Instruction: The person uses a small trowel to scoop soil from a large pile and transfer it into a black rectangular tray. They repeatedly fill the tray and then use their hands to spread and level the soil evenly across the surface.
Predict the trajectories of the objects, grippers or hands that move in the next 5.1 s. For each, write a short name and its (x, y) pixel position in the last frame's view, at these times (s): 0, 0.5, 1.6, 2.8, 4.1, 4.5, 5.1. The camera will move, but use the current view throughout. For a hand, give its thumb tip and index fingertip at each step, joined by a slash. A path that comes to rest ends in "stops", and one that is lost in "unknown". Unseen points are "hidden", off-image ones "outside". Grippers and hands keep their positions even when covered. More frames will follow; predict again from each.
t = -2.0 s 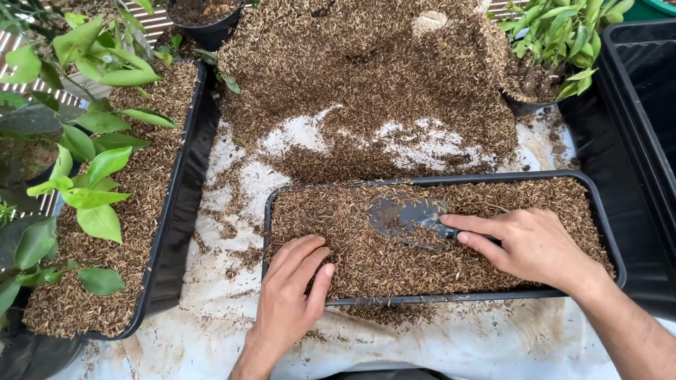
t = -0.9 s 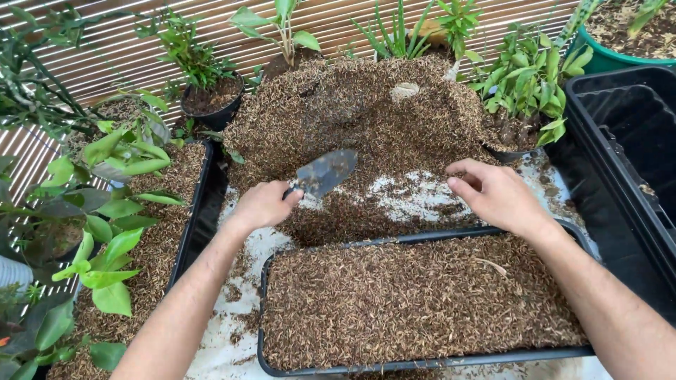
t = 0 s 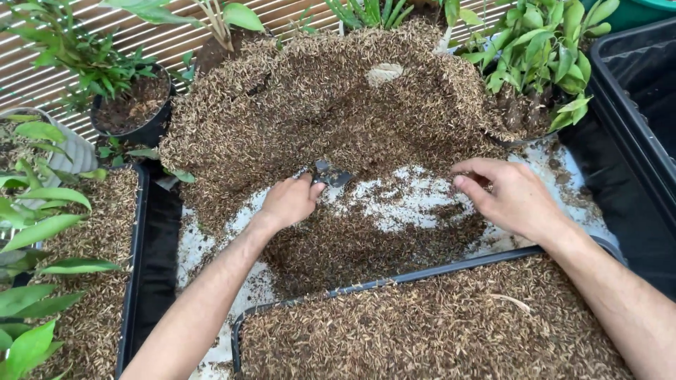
small metal trowel: (326, 177) (329, 232) (398, 283) (335, 193) (386, 246) (397, 307) (420, 351)
left hand: (321, 189)/(316, 195) (308, 247)/(298, 254) (357, 310)/(337, 295) (324, 208)/(311, 214) (365, 273)/(346, 262) (371, 335)/(346, 317) (379, 373)/(355, 340)
right hand: (455, 184)/(447, 171) (466, 185)/(457, 178) (457, 194)/(448, 186) (454, 192)/(445, 184) (463, 205)/(448, 194) (458, 203)/(448, 195) (459, 210)/(447, 201)

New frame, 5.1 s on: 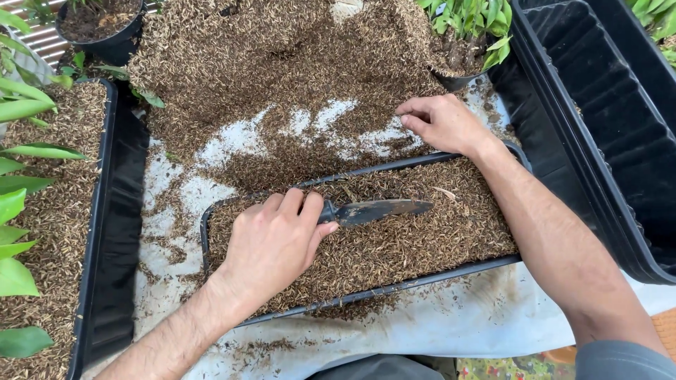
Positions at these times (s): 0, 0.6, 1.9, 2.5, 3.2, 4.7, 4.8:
small metal trowel: (364, 212) (293, 147) (306, 114) (343, 246) (360, 228) (351, 198) (348, 199)
left hand: (330, 229)/(311, 207) (270, 169)/(250, 179) (292, 122)/(280, 136) (322, 258)/(294, 254) (331, 248)/(303, 240) (330, 214)/(298, 222) (327, 216)/(296, 222)

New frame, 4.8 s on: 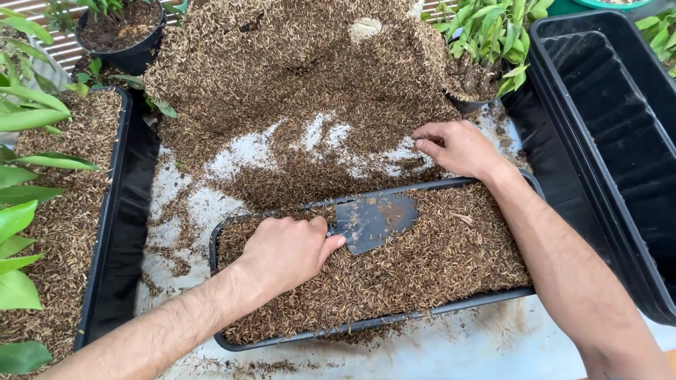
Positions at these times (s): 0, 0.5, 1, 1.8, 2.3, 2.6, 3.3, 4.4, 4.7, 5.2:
small metal trowel: (363, 223) (356, 235) (374, 242) (338, 243) (331, 246) (331, 255) (377, 285) (345, 274) (333, 276) (356, 294)
left hand: (342, 240)/(309, 243) (328, 250)/(300, 255) (351, 259)/(315, 254) (315, 257)/(279, 261) (310, 266)/(274, 268) (307, 277)/(270, 275) (354, 305)/(313, 296) (319, 296)/(277, 293) (306, 298)/(262, 295) (329, 316)/(286, 309)

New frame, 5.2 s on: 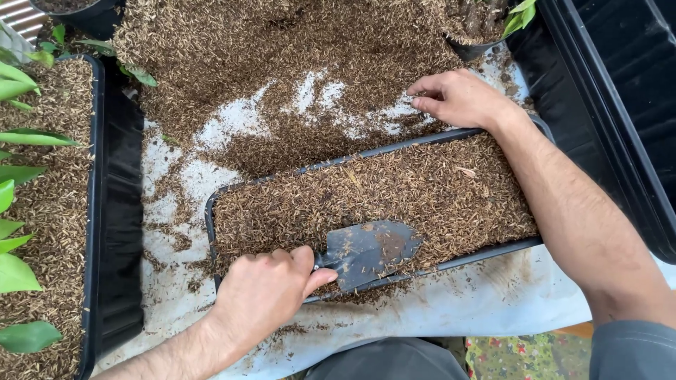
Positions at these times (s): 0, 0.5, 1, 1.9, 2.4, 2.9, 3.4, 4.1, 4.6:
small metal trowel: (359, 255) (350, 255) (333, 198) (282, 107) (313, 78) (342, 65) (341, 69) (347, 68) (341, 74)
black rectangular tray of soil: (376, 216) (376, 216) (389, 218) (318, 237) stops
left hand: (333, 278)/(289, 275) (327, 277)/(284, 275) (308, 222)/(267, 228) (262, 121)/(237, 147) (306, 89)/(279, 108) (345, 69)/(322, 92) (340, 72)/(319, 96) (342, 66)/(326, 88) (339, 74)/(320, 91)
right hand: (414, 106)/(407, 95) (416, 99)/(407, 88) (503, 112)/(490, 113) (417, 119)/(404, 111) (408, 63)/(404, 56) (391, 67)/(389, 56) (406, 68)/(405, 53) (403, 72)/(410, 62) (405, 66)/(410, 51)

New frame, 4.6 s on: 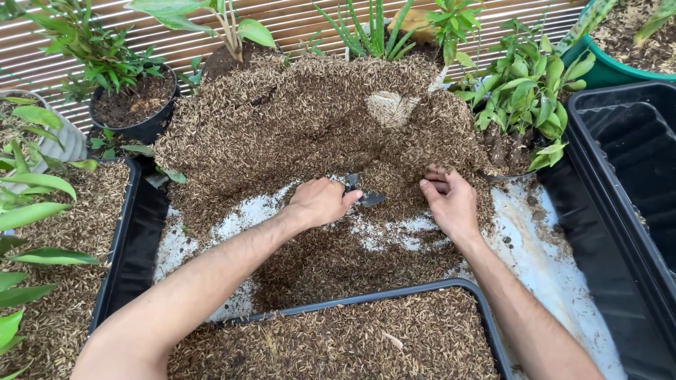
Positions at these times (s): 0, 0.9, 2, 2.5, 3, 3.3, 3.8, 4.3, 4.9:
small metal trowel: (361, 191) (360, 195) (356, 303) (358, 302) (314, 227) (330, 218) (366, 199) (357, 208) (344, 338)
left hand: (358, 195)/(338, 201) (354, 198)/(334, 204) (328, 335)/(298, 310) (327, 326)/(293, 306) (304, 246)/(277, 255) (322, 229)/(296, 244) (361, 209)/(343, 219) (349, 220)/(329, 225) (322, 363)/(291, 358)
right hand: (425, 185)/(431, 170) (421, 182)/(426, 155) (451, 306)/(442, 278) (452, 294)/(446, 272) (453, 218)/(450, 198) (420, 203)/(424, 180) (414, 196)/(416, 172) (421, 201)/(421, 172) (447, 334)/(443, 294)

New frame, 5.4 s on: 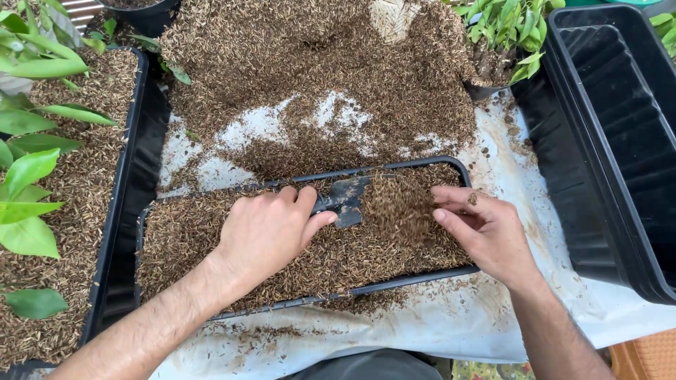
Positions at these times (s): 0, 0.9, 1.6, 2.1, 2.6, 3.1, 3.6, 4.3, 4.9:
small metal trowel: (346, 201) (338, 124) (351, 98) (358, 95) (363, 125) (361, 225) (361, 226) (362, 225) (356, 230)
left hand: (331, 220)/(300, 210) (316, 140)/(286, 150) (347, 103)/(325, 118) (353, 95)/(335, 110) (353, 128)/(324, 142) (343, 244)/(311, 236) (336, 249)/(294, 245) (335, 247)/(295, 242) (328, 251)/(291, 248)
right hand: (440, 215)/(433, 191) (455, 150)/(452, 131) (403, 102)/(408, 81) (409, 95)/(413, 77) (433, 116)/(435, 87) (444, 233)/(435, 203) (451, 241)/(436, 228) (459, 212)/(459, 204) (442, 216)/(446, 233)

